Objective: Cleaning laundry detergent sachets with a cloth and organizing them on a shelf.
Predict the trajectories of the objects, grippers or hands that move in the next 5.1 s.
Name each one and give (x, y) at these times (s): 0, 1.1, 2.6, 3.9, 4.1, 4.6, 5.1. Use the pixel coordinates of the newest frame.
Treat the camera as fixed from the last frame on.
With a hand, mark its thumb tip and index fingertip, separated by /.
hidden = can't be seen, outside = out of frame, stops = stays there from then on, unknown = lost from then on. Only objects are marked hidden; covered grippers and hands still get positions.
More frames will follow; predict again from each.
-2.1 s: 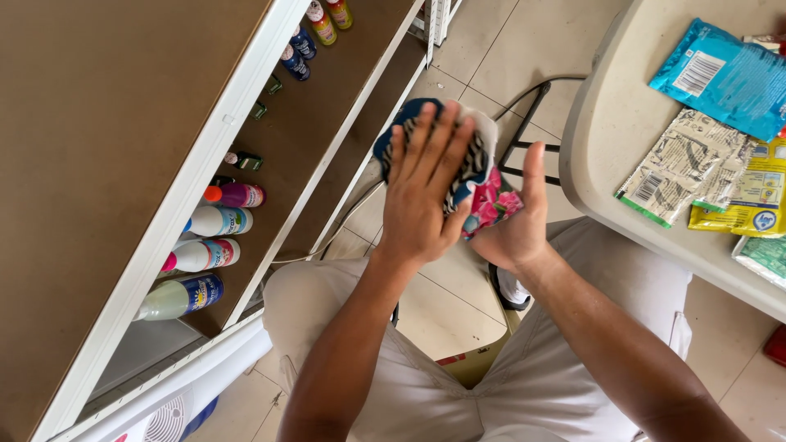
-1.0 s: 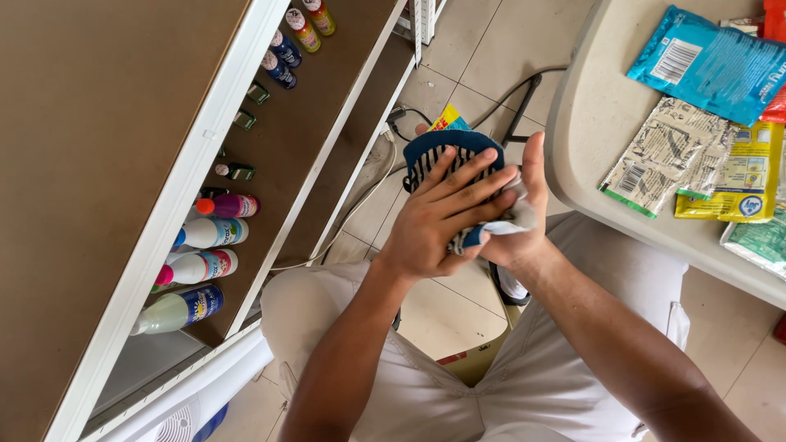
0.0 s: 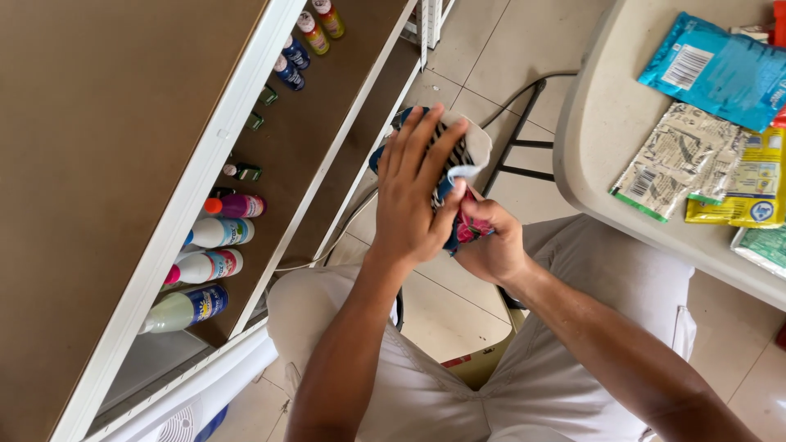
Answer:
striped blue and white cloth: (436, 153) (416, 180) (372, 164) (431, 197) (440, 197) (449, 206) (444, 220)
blue and pink floral Downy sachet: (462, 206) (453, 209) (458, 183) (469, 197) (478, 196) (489, 193) (512, 176)
left hand: (463, 181)/(466, 124) (428, 162)/(408, 148) (355, 145)/(367, 142) (434, 165)/(430, 171) (450, 172)/(441, 174) (459, 180)/(450, 180) (468, 207)/(459, 203)
right hand: (482, 200)/(447, 187) (473, 217)/(438, 186) (460, 171)/(460, 194) (451, 183)/(457, 199) (450, 177)/(456, 181) (461, 172)/(474, 174) (506, 136)/(523, 148)

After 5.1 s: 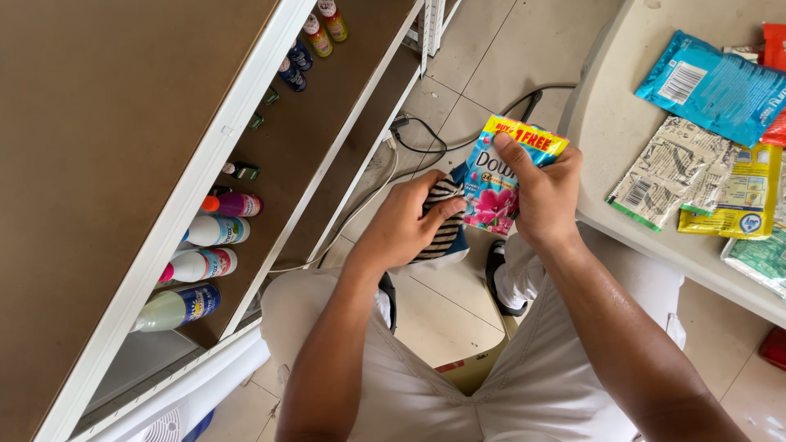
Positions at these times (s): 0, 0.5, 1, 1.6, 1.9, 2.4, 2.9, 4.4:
striped blue and white cloth: (438, 217) (434, 209) (428, 197) (395, 178) (412, 185) (416, 196) (378, 182) (382, 185)
blue and pink floral Downy sachet: (506, 176) (485, 186) (469, 198) (456, 211) (450, 205) (450, 221) (440, 187) (468, 187)
left hand: (462, 205)/(453, 200) (460, 198)/(450, 177) (453, 180)/(438, 170) (399, 159)/(401, 164) (433, 164)/(415, 163) (439, 184)/(426, 170) (371, 141)/(378, 157) (393, 165)/(392, 160)
right hand: (501, 136)/(517, 149) (460, 154)/(475, 175) (448, 176)/(459, 178) (447, 209)/(449, 197) (440, 219)/(440, 200) (444, 226)/(438, 217) (454, 182)/(459, 172) (453, 172)/(459, 180)

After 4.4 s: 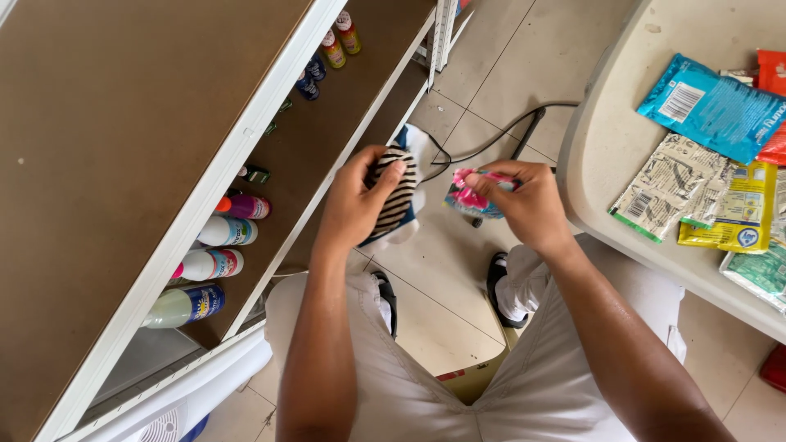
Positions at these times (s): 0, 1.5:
striped blue and white cloth: (393, 190) (369, 175)
blue and pink floral Downy sachet: (476, 194) (438, 173)
left hand: (405, 171)/(403, 166) (360, 152)/(371, 151)
right hand: (463, 179)/(468, 188) (467, 194)/(469, 172)

